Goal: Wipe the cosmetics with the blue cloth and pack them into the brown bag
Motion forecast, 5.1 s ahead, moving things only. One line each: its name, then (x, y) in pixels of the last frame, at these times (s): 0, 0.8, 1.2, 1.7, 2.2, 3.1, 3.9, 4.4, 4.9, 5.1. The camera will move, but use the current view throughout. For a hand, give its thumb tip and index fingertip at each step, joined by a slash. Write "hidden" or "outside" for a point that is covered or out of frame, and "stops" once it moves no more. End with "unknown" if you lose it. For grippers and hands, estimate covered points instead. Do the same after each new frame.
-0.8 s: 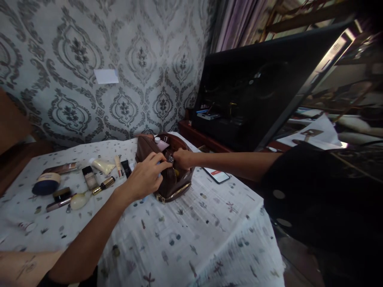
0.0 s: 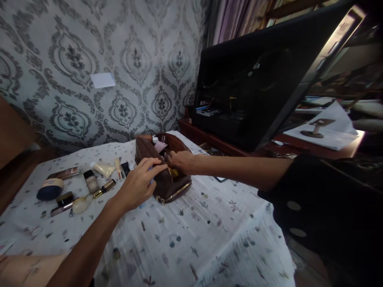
blue cloth: hidden hidden hidden hidden (127, 231) (96, 201) (97, 204) (110, 218) (122, 220) (112, 214)
foundation bottle with black cap: (91, 182) (91, 182) (91, 182) (91, 182) (91, 182) (91, 174) (97, 183) (123, 210) (121, 197) (119, 204)
left hand: (150, 178)/(167, 167) (149, 181)/(169, 166) (150, 185)/(166, 164) (134, 211)/(147, 194) (123, 214)/(132, 211) (97, 175)/(90, 177) (97, 190)/(96, 176) (120, 216)/(119, 202) (113, 192)/(115, 193) (98, 192)/(101, 182)
right hand: (180, 169)/(170, 164) (173, 172)/(171, 174) (172, 167)/(166, 169) (165, 170)/(158, 163) (136, 219)/(125, 223) (123, 225)/(115, 216) (125, 215)/(119, 208) (125, 215)/(120, 205) (122, 217)/(119, 195) (125, 213)/(120, 214)

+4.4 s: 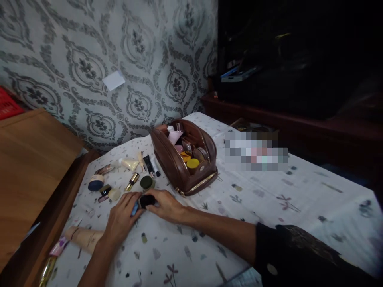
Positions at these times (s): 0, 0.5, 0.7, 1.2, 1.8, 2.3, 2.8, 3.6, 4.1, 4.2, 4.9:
blue cloth: (136, 209) (144, 211) (134, 207) (137, 221) (135, 221) (137, 223) (126, 217) (132, 225) (126, 211) (134, 199) (129, 211)
foundation bottle with black cap: (147, 202) (142, 191) (139, 197) (145, 209) (142, 210) (144, 211) (140, 203) (143, 204) (145, 199) (150, 203) (145, 202)
left hand: (144, 207)/(142, 195) (132, 187)/(137, 187) (118, 189)/(122, 179) (130, 190)/(134, 201) (127, 190)/(131, 202) (129, 192)/(133, 203) (111, 186)/(125, 191) (126, 193)/(134, 202) (113, 199)/(120, 185) (131, 199)/(134, 184) (122, 195)/(128, 185)
right hand: (147, 207)/(143, 198) (143, 209)/(140, 189) (144, 207)/(141, 207) (142, 216)/(143, 213) (139, 217)/(142, 215) (142, 218)/(143, 214) (140, 210)/(141, 203) (142, 209)/(141, 200) (145, 207)/(149, 200) (145, 210)/(149, 201) (142, 210)/(140, 200)

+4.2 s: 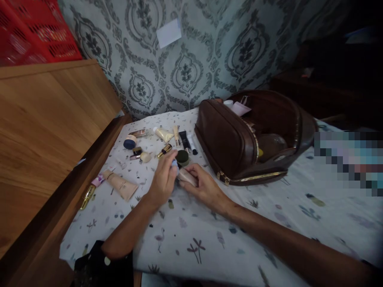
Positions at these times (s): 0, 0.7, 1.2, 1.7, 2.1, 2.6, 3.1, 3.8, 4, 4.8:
blue cloth: (175, 166) (166, 176) (167, 176) (171, 167) (170, 184) (177, 193) (177, 188) (176, 181) (184, 181) (174, 179)
foundation bottle with black cap: (186, 176) (182, 173) (181, 176) (184, 179) (181, 176) (186, 180) (189, 175) (189, 177) (192, 179) (194, 179)
left hand: (172, 164)/(176, 151) (163, 157)/(168, 151) (169, 160)/(172, 154) (177, 165)/(178, 156) (160, 153)/(171, 153) (168, 159)/(173, 157) (175, 163)/(166, 154) (177, 166)/(178, 158) (186, 175)/(188, 171) (174, 165)/(173, 160)
right hand: (180, 181)/(185, 175) (179, 180)/(176, 170) (180, 187)/(178, 172) (187, 185)/(177, 173) (180, 179)/(177, 168) (183, 172)/(181, 176) (188, 165)/(186, 169) (186, 167)/(186, 169) (188, 164)/(190, 172) (188, 165)/(188, 170)

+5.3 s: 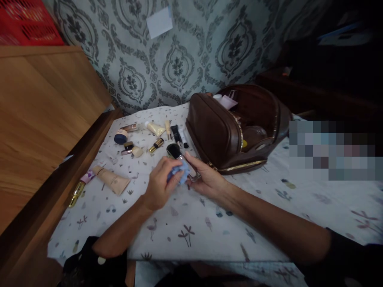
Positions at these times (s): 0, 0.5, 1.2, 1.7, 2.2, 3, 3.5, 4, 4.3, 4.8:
blue cloth: (180, 171) (189, 178) (181, 175) (179, 186) (223, 177) (253, 185) (250, 188) (246, 181) (241, 173) (227, 174)
foundation bottle with black cap: (181, 160) (183, 159) (185, 158) (186, 158) (268, 158) (270, 131) (261, 138) (267, 132) stops
left hand: (182, 171)/(183, 165) (188, 177)/(191, 172) (187, 173)/(183, 167) (193, 177)/(192, 169) (245, 182)/(239, 165) (255, 189)/(261, 162) (246, 191)/(251, 162) (237, 179)/(252, 154) (227, 170)/(251, 147) (230, 172)/(232, 162)

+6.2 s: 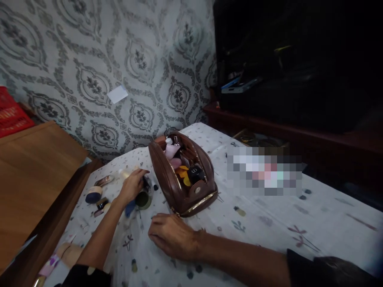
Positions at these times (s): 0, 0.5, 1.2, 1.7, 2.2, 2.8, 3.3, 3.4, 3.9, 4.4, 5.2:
blue cloth: (130, 207) (167, 146) (149, 167) (150, 164) (154, 162) (120, 199) (122, 201) (122, 201) (125, 203) (114, 220) (128, 219)
slim amber bottle with gold cap: (129, 196) (129, 196) (129, 196) (129, 196) (129, 196) (129, 196) (128, 195) (128, 195) (127, 194) (130, 213) (137, 218)
small beige concealer tube: (138, 171) (151, 164) (171, 154) stops
left hand: (139, 182)/(149, 174) (174, 146)/(173, 144) (174, 146)/(169, 142) (171, 145)/(168, 142) (168, 139)/(164, 133) (125, 174)/(125, 174) (136, 185)/(136, 178) (136, 188)/(136, 181) (126, 205)/(130, 192) (117, 224)/(124, 215) (137, 213)/(134, 207)
right hand: (151, 237)/(153, 241) (153, 241)/(156, 241) (154, 241)/(156, 241) (153, 244)/(157, 243) (153, 242)/(156, 242) (151, 240)/(154, 239) (152, 238)/(155, 239) (152, 236)/(155, 240) (154, 234)/(155, 241) (142, 229)/(136, 213) (144, 228)/(136, 216)

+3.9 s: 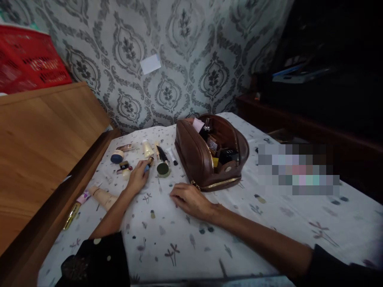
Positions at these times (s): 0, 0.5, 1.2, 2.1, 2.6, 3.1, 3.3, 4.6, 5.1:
blue cloth: (147, 169) (138, 179) (149, 182) (145, 200) (150, 201) (153, 197) (156, 194) (176, 163) (177, 161)
slim amber bottle with gold cap: (149, 163) (151, 178) (157, 183) (153, 193) (163, 190) (171, 186) (173, 185) (237, 171) hidden
left hand: (148, 171)/(152, 162) (141, 183)/(147, 178) (158, 179)/(155, 174) (151, 178)/(148, 189) (158, 182)/(157, 187) (155, 174)/(152, 180) (158, 171)/(157, 183) (205, 176)/(215, 166) (200, 175)/(213, 165)
right hand: (173, 198)/(173, 203) (162, 192)/(158, 179) (163, 192)/(157, 181) (154, 192)/(156, 193) (160, 187)/(161, 187) (160, 192)/(158, 185) (163, 189)/(159, 184) (237, 179)/(232, 172) unknown

